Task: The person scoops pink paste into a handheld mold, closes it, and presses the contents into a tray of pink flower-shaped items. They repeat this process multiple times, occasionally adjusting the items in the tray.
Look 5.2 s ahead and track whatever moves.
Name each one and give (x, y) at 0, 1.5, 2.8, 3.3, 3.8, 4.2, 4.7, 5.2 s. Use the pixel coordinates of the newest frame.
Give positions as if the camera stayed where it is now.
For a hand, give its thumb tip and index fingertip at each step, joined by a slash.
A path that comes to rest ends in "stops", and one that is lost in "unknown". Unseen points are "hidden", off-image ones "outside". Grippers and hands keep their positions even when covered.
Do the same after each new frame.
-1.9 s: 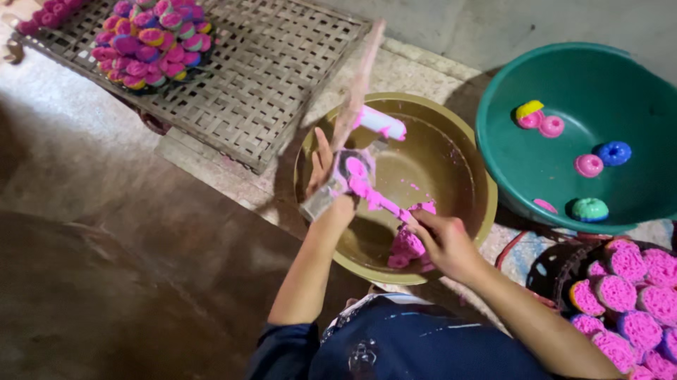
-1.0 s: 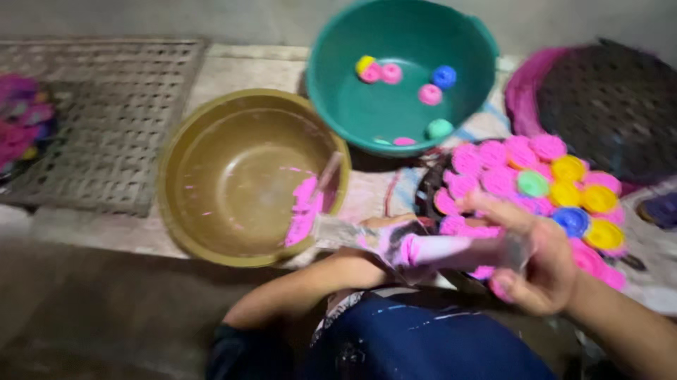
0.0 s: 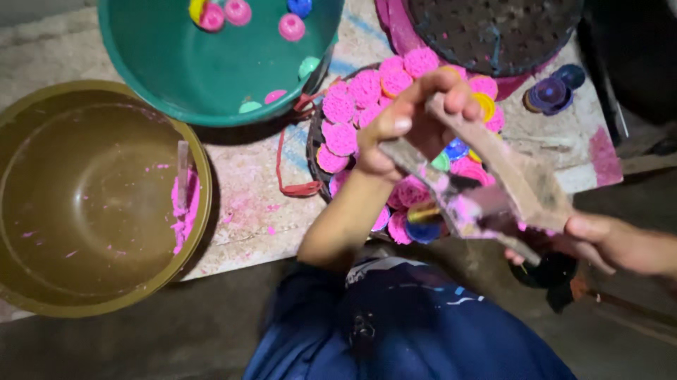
wooden hand press with brass nozzle: (492, 195) (506, 148) (454, 127) (470, 109) (509, 117) (502, 157) (470, 146) (472, 140)
left hand: (398, 124)/(442, 92) (407, 201)/(410, 157) (368, 47)/(386, 35) (399, 74)/(418, 93) (425, 160)/(425, 117) (407, 65)/(436, 73) (398, 72)/(406, 78) (399, 65)/(407, 72)
right hand: (563, 219)/(505, 223) (567, 179)/(508, 172) (492, 140)/(497, 180) (512, 136)/(488, 162) (551, 141)/(494, 156) (542, 171)/(512, 203) (510, 167)/(499, 180) (507, 158)/(502, 179)

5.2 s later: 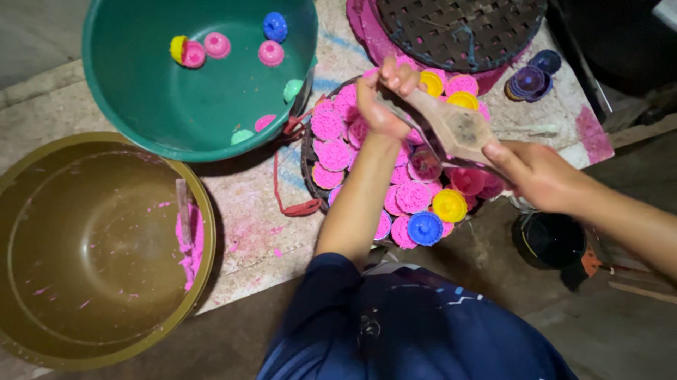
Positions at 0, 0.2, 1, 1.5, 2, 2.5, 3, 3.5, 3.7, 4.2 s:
wooden hand press with brass nozzle: (457, 135) (448, 141) (472, 131) (510, 113) (506, 167) (488, 169) (489, 165) (509, 158) (543, 162) (464, 266)
left hand: (375, 75)/(384, 80) (372, 75)/(381, 80) (412, 95)/(430, 99) (411, 162)/(424, 139) (429, 93)/(441, 110) (427, 103)/(428, 124) (430, 104)/(428, 122) (445, 164)/(437, 146) (440, 203)/(435, 154) (473, 273)/(481, 235)
right hand: (493, 148)/(494, 168) (485, 151)/(491, 187) (505, 150)/(509, 177) (542, 144)/(534, 174) (539, 175)/(556, 227) (527, 182)/(528, 199) (531, 179)/(535, 197) (540, 184)/(537, 206) (574, 203)/(536, 202) (506, 294)/(504, 247)

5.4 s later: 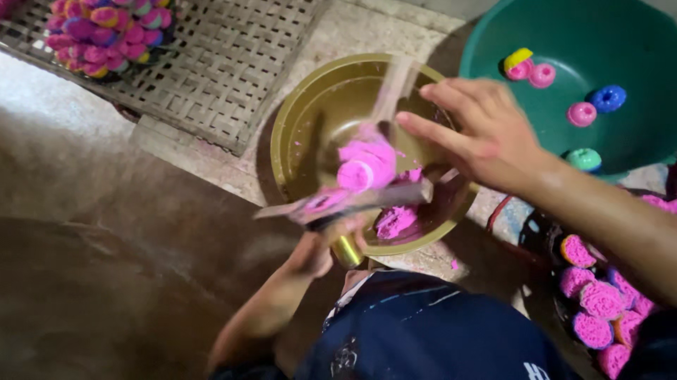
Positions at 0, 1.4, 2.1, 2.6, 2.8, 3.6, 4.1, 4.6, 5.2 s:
wooden hand press with brass nozzle: (358, 190) (320, 202) (375, 189) (330, 151) (330, 151) (357, 178) (348, 174) (327, 154) (314, 138)
thin wooden scooping stick: (444, 179) (429, 235) (428, 202) (383, 183) (409, 166) (439, 176) (443, 175) (373, 165) (410, 159)
left hand: (350, 227)/(354, 211) (345, 190)/(310, 170) (382, 203)/(383, 168) (345, 156)/(325, 129) (348, 165)/(329, 139) (369, 196)/(367, 151) (363, 191)/(360, 143) (345, 167)/(311, 121) (336, 155)/(326, 141)
right hand: (442, 155)/(421, 125) (446, 233)/(433, 225) (408, 208)/(396, 193) (389, 205)/(382, 181) (415, 191)/(408, 168) (386, 198)/(380, 182) (385, 194)/(384, 183) (373, 197)/(362, 165) (410, 181)/(400, 160)

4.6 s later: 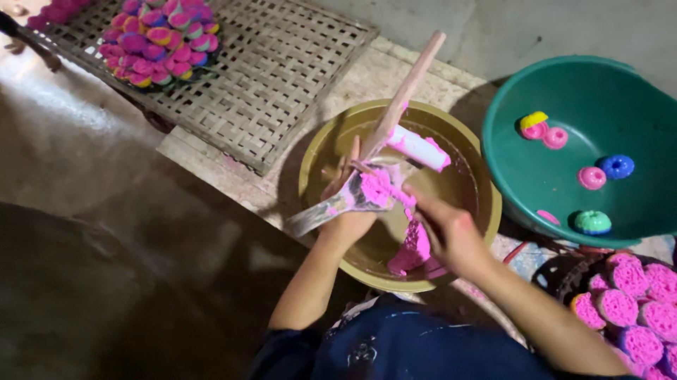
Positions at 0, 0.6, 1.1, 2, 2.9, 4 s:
wooden hand press with brass nozzle: (372, 182) (358, 165) (375, 177) (530, 268) outside outside
thin wooden scooping stick: (407, 199) (442, 198) (452, 160) (447, 201) stops
left hand: (387, 196)/(362, 149) (378, 184)/(369, 170) (361, 214)/(372, 187) (487, 304)/(513, 295) outside outside
right hand: (418, 228)/(411, 195) (454, 217)/(445, 196) (467, 175)/(461, 155) (653, 267)/(626, 194) outside outside

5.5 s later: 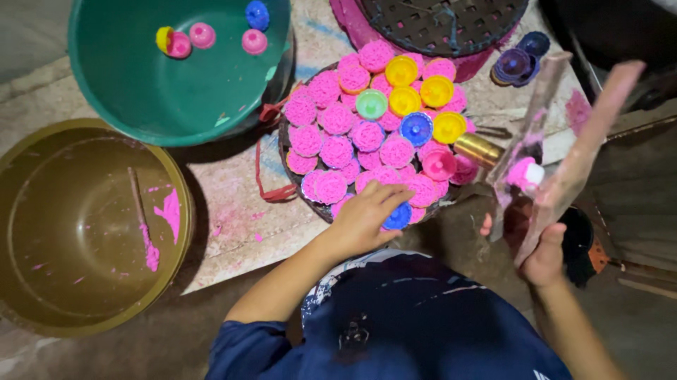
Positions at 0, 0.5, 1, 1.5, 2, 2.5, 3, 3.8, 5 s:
wooden hand press with brass nozzle: (532, 177) (531, 203) (534, 206) (532, 207) (531, 208) (528, 203) (462, 204) (431, 185) (437, 173)
left hand: (396, 235)/(411, 193) (389, 247)/(408, 208) (393, 244)/(395, 200) (391, 239)/(394, 201) (394, 247)/(395, 199) (396, 242)/(401, 190) (352, 114)/(417, 104) (329, 117)/(354, 132) (346, 108)/(365, 118)
right hand: (564, 229)/(506, 199) (554, 257)/(502, 212) (556, 263)/(506, 214) (552, 264)/(500, 217) (550, 265)/(501, 216) (546, 261)/(498, 215) (508, 206)/(478, 233) (465, 203)/(464, 221) (480, 186)/(486, 211)

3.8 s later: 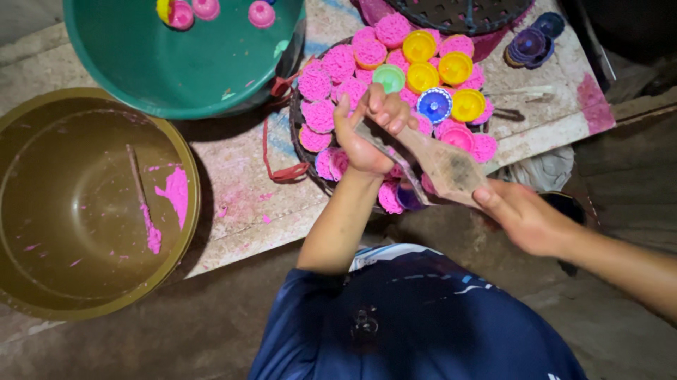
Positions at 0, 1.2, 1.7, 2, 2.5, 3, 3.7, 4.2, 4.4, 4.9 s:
wooden hand press with brass nozzle: (446, 171) (454, 160) (480, 127) (410, 195) outside outside (23, 379) (17, 373) (14, 376) outside
thin wooden scooping stick: (142, 197) (142, 197) (142, 197) (142, 197) (142, 197) (142, 197) (154, 222) (191, 220) (189, 251) (119, 272)
left hand: (344, 96)/(369, 113) (363, 87)/(382, 99) (388, 208)/(402, 173) (395, 245)/(375, 200) outside outside (24, 348)/(5, 350) (23, 348)/outside (21, 349)/outside (25, 353)/outside
right hand: (481, 191)/(475, 210) (496, 174)/(500, 200) (524, 161)/(500, 170) (467, 250)/(448, 196) outside (26, 313)/(2, 330) (124, 232)/(133, 228) (173, 241)/(179, 234) (173, 280)/(173, 269) (23, 340)/(47, 318)

